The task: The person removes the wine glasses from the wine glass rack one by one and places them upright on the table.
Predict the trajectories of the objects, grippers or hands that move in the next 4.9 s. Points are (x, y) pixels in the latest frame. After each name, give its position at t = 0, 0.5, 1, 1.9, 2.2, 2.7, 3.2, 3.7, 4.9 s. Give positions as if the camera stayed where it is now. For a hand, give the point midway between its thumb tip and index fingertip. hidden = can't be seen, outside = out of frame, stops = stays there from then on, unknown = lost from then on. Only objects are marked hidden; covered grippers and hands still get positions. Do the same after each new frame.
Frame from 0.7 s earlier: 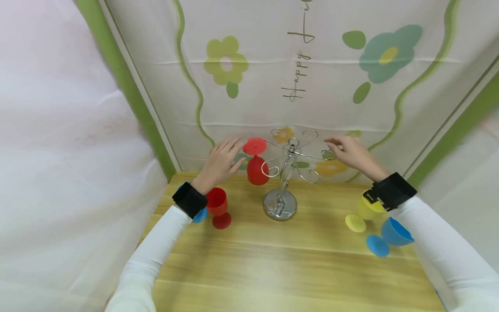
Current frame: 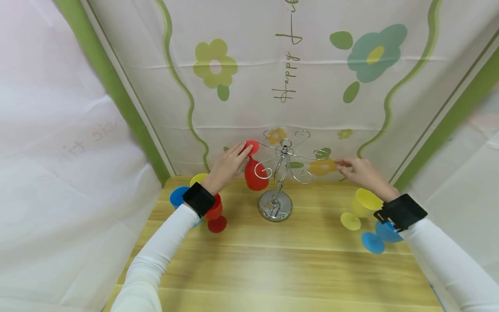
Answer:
red plastic wine glass: (255, 169) (255, 172) (254, 174) (254, 174) (253, 174) (249, 172) (251, 171) (250, 169) (249, 182)
right hand: (338, 165) (338, 186) (337, 205) (336, 208) (336, 208) (336, 208) (336, 209) (337, 210) (338, 215)

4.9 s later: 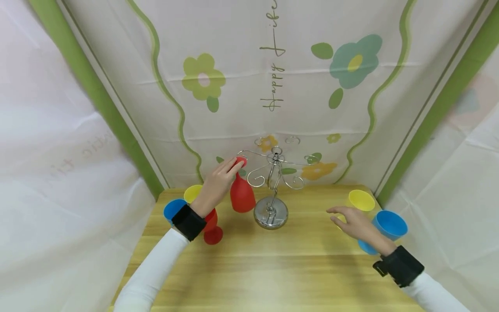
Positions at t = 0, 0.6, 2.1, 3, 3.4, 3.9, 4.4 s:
red plastic wine glass: (242, 190) (252, 220) (268, 228) (276, 219) (307, 213) (342, 218) (352, 225)
left hand: (239, 170) (224, 196) (252, 237) (251, 231) (248, 240) (237, 238) (234, 237)
right hand: (331, 217) (320, 216) (268, 228) (281, 218) (313, 212) (348, 216) (358, 220)

